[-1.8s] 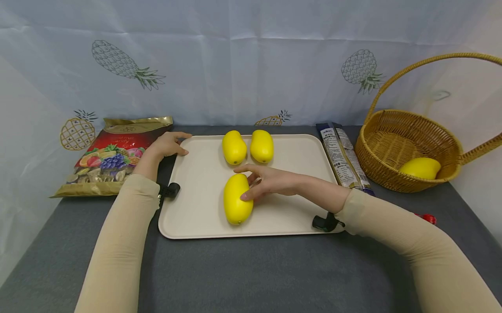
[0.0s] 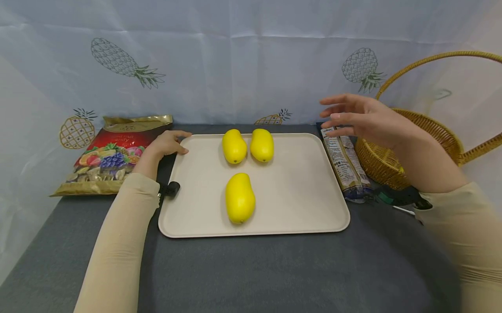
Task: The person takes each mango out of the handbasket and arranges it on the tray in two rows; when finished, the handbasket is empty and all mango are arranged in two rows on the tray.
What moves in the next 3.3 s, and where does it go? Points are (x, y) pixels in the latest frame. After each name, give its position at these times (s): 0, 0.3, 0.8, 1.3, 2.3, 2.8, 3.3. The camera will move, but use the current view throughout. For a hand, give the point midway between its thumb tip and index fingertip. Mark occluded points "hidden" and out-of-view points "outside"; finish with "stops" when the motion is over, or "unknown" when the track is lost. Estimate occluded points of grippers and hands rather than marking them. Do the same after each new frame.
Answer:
right hand: (328, 110) (367, 96) (414, 89) (424, 108) unknown

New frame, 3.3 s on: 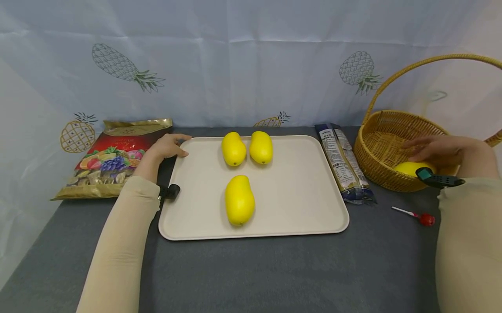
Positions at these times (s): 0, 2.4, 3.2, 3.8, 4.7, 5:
yellow mango: hidden (408, 150) (392, 122) (349, 134) (301, 163) (292, 171)

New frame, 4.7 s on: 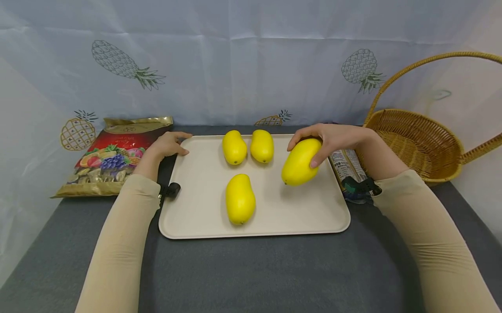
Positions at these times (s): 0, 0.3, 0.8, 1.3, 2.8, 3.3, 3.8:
yellow mango: (302, 162) (294, 170) (283, 181) (277, 189) (274, 197) stops
right hand: (301, 157) (292, 165) (278, 175) (273, 184) (268, 188) (269, 183) (275, 177)

